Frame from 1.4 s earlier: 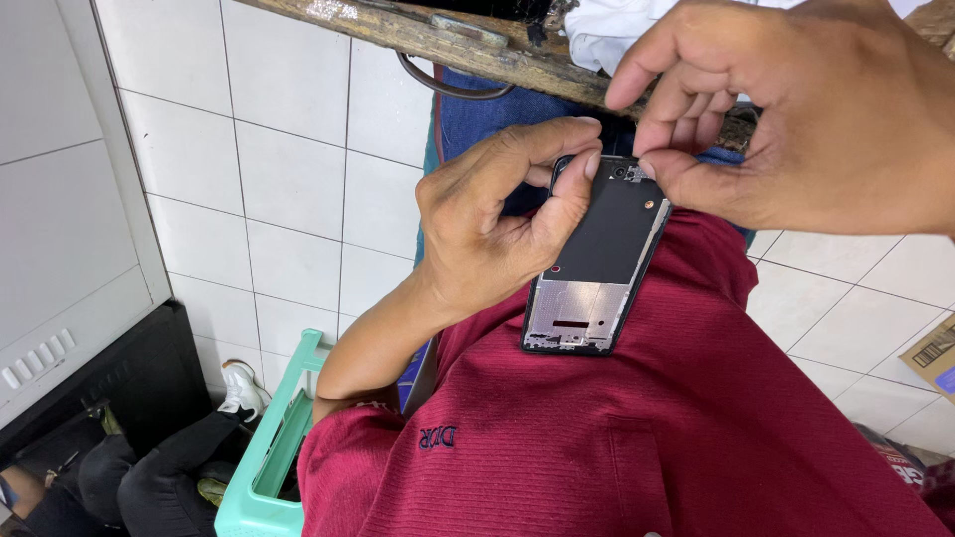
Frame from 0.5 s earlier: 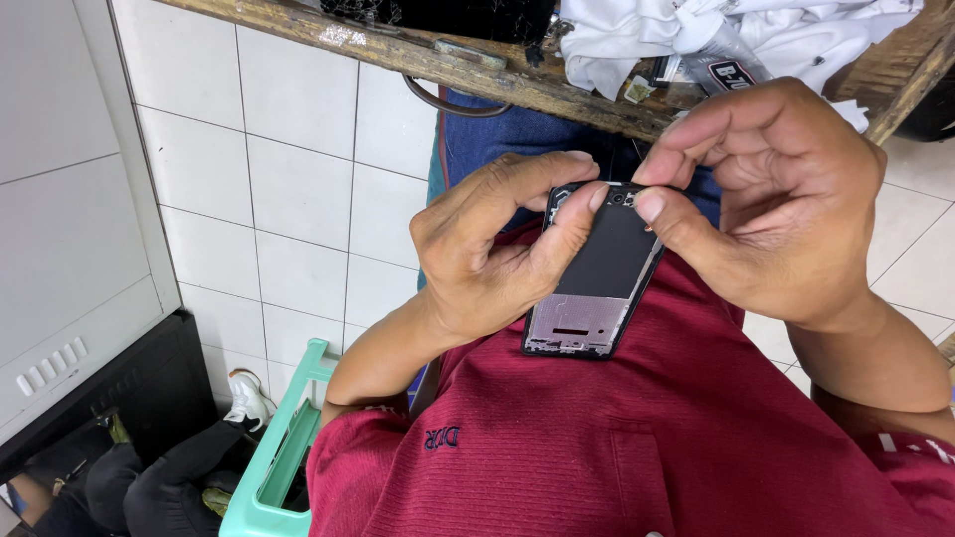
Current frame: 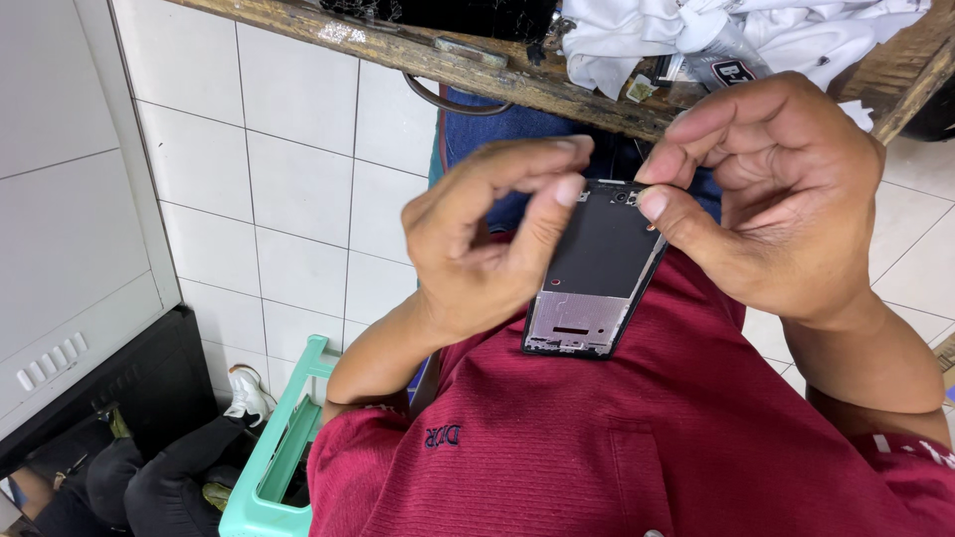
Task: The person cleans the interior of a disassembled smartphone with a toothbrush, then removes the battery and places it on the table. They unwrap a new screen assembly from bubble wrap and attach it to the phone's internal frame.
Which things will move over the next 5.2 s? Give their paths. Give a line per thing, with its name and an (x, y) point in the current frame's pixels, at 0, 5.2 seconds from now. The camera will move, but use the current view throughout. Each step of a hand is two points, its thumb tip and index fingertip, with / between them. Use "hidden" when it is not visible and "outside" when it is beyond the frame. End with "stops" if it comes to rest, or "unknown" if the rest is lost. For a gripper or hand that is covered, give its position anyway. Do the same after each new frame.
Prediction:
black smartphone frame: (594, 270) (574, 231)
left hand: (561, 180)/(556, 158) (596, 164)/(610, 129)
right hand: (651, 191)/(682, 127) (954, 89)/outside

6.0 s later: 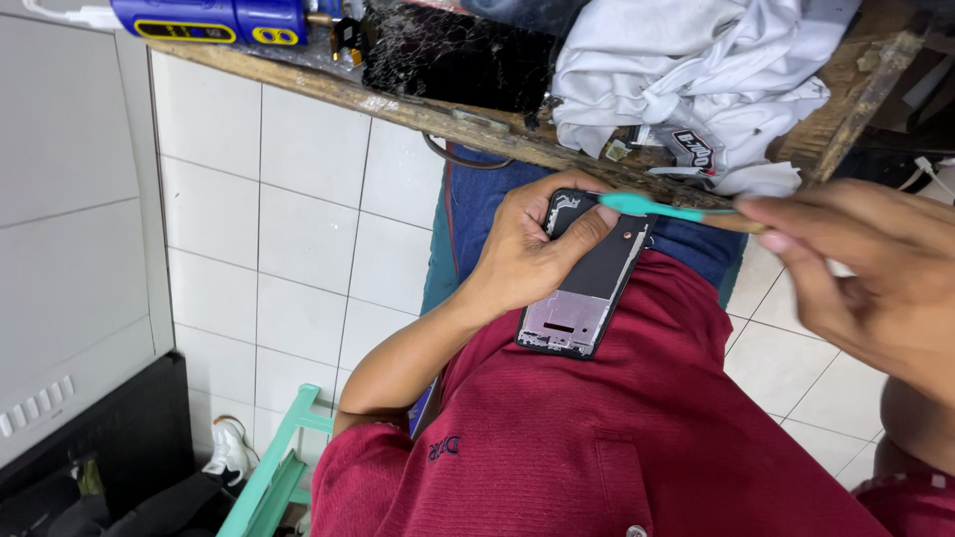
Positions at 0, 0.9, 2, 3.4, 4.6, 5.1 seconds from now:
black smartphone frame: (583, 274) (592, 278) (583, 274) (580, 274) (578, 195) (560, 174)
teal toothbrush: (716, 219) (724, 231) (721, 220) (771, 217) (710, 204) (669, 224)
left hand: (611, 214)/(617, 206) (631, 219)/(637, 207) (606, 210)/(611, 198) (612, 226)/(608, 205) (471, 143)/(623, 134) (431, 125)/(604, 122)
right hand: (762, 228)/(740, 199) (763, 229)/(748, 198) (763, 232)/(755, 203) (804, 229)/(797, 203) (740, 238)/(746, 219) (685, 252)/(695, 233)

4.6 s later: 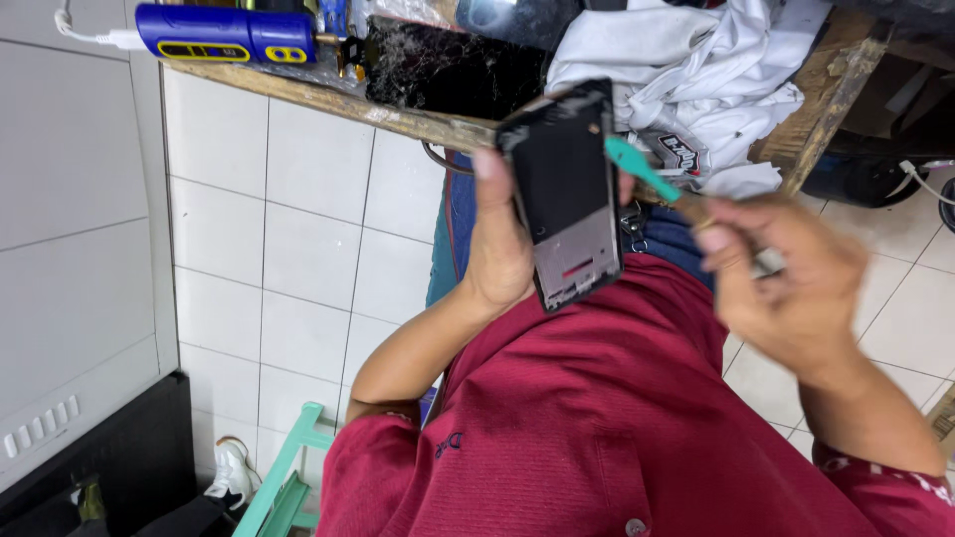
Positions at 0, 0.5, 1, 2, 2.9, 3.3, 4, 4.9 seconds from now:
black smartphone frame: (564, 197) (547, 178) (469, 112) (501, 113) (522, 102) (471, 95) (484, 107) (602, 197)
teal toothbrush: (686, 204) (650, 223) (700, 275) (718, 212) (607, 275) (647, 226) (640, 251) (762, 204)
left hand: (465, 151)/(603, 142) (428, 135)/(585, 130) (318, 69)/(492, 35) (356, 80)/(531, 40) (389, 79)/(540, 27) (342, 95)/(479, 38) (342, 107)/(480, 30) (497, 118)/(621, 94)
right hand: (716, 234)/(720, 216) (666, 249)/(674, 230) (705, 288)/(708, 276) (728, 233)/(737, 223) (622, 280)/(627, 272) (664, 246)/(667, 241) (661, 244)/(672, 244) (765, 235)/(773, 217)

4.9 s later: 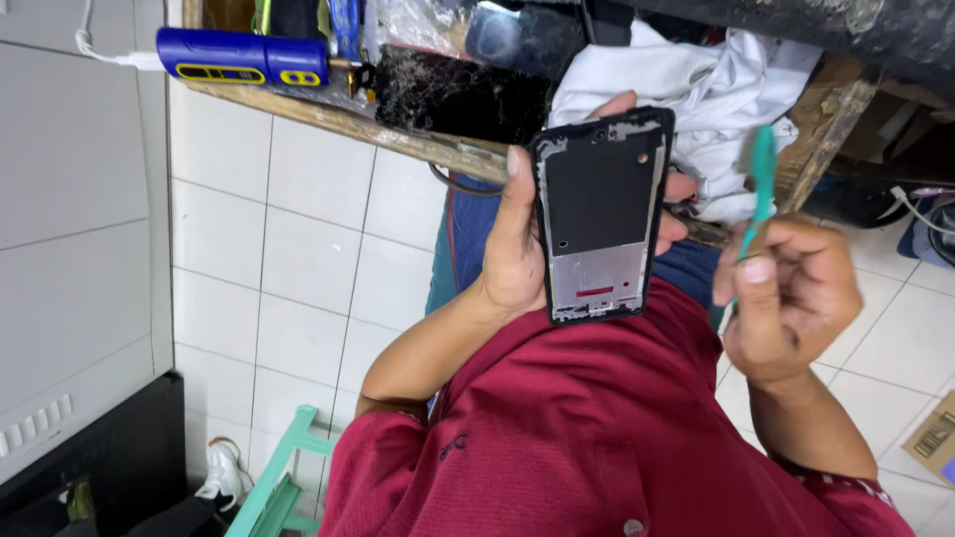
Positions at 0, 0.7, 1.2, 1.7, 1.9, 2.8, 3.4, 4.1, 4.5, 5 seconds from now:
black smartphone frame: (600, 216) (580, 255) (581, 256) (583, 251) (578, 247) (512, 158) (477, 140) (490, 144) (480, 145) (467, 148)
teal toothbrush: (754, 227) (778, 191) (651, 182) (618, 264) (607, 301) (589, 306) (625, 302) (624, 282) (673, 252) (620, 287)
left hand: (500, 138)/(620, 118) (526, 176)/(612, 174) (535, 178)/(617, 188) (540, 179)/(611, 180) (538, 171)/(618, 187) (406, 150)/(528, 89) (361, 143)/(502, 94) (344, 173)/(512, 91) (332, 173)/(498, 74) (319, 194)/(492, 78)
right hand: (756, 256)/(763, 239) (802, 206)/(799, 192) (714, 188)/(695, 171) (671, 239)/(664, 233) (665, 288)/(654, 273) (603, 318)/(609, 304) (655, 310)/(658, 298) (668, 273)/(683, 281) (668, 272)/(682, 279) (646, 285)/(654, 280)

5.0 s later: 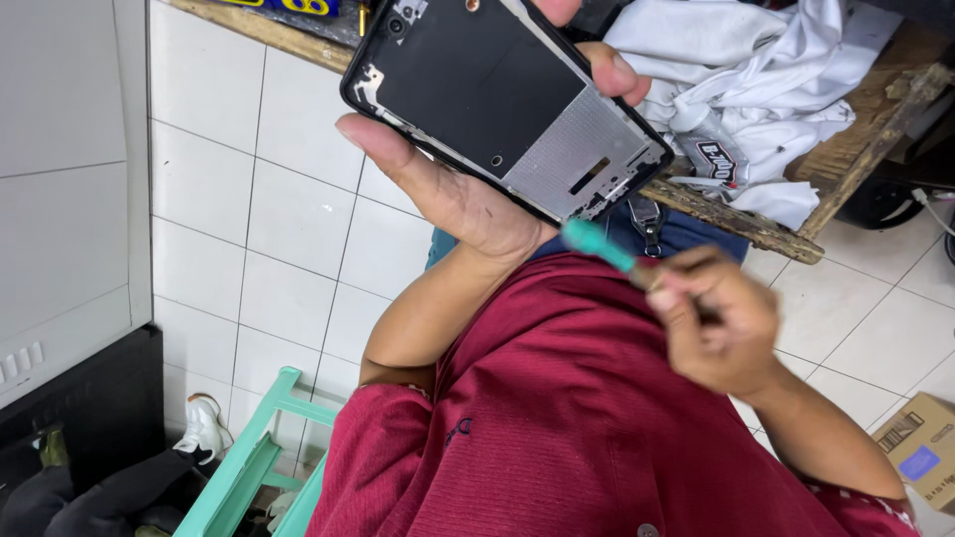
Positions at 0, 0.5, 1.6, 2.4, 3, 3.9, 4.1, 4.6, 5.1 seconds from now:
black smartphone frame: (509, 101) (506, 98) (552, 119) (633, 185) (650, 208) (680, 267) (684, 267) (680, 258) (679, 256)
teal toothbrush: (642, 274) (628, 309) (768, 230) (842, 216) (842, 206) (942, 87) (953, 77) (925, 82) (906, 94)
left hand: (331, 142)/(550, 16) (324, 128)/(557, 19) (379, 94)/(579, 19) (510, 87)/(693, 108) (551, 105)/(717, 128) (632, 159)/(743, 206) (640, 149)/(755, 191) (700, 185)/(727, 165) (697, 185)/(719, 163)
right hand: (671, 274)/(680, 270) (667, 308)/(670, 297) (798, 264)/(825, 268) (842, 239)/(873, 243) (840, 230)/(875, 233) (796, 167)/(839, 142) (791, 171)/(839, 133) (762, 183)/(820, 138) (757, 188)/(813, 140)

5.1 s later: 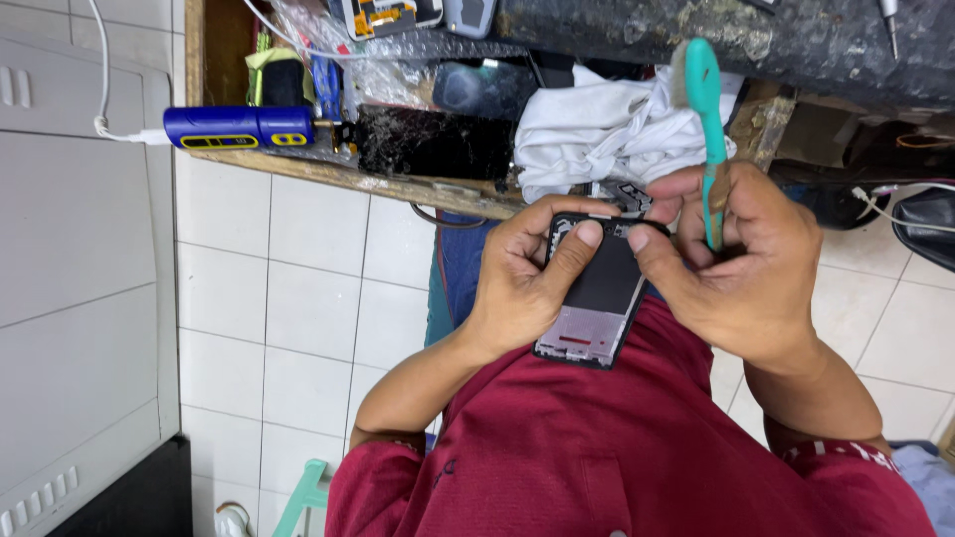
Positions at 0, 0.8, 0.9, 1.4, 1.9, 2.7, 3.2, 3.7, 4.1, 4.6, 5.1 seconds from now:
black smartphone frame: (594, 291) (600, 290) (599, 292) (606, 292) (608, 283) (610, 293) (603, 271) (600, 247) (593, 248) (612, 228) (604, 226)
teal toothbrush: (715, 149) (726, 138) (729, 136) (739, 139) (756, 124) (758, 132) (717, 154) (703, 161) (693, 165) hidden hidden
left hand: (594, 234)/(609, 214) (597, 235)/(610, 216) (597, 235)/(609, 217) (602, 238)/(613, 223) (606, 239)/(615, 220) (613, 231)/(621, 216) (607, 207)/(615, 201) (583, 205)/(594, 195) (575, 191)/(588, 190) (550, 180)/(590, 176) (531, 201)/(610, 232)
right hand: (640, 228)/(663, 190) (640, 229)/(661, 190) (640, 230)/(663, 189) (640, 232)/(666, 192) (645, 233)/(676, 189) (651, 223)/(683, 184) (656, 199)/(687, 162) (641, 159)/(661, 164) (630, 161)/(661, 116) (675, 133)/(680, 117) (676, 129)/(672, 127)

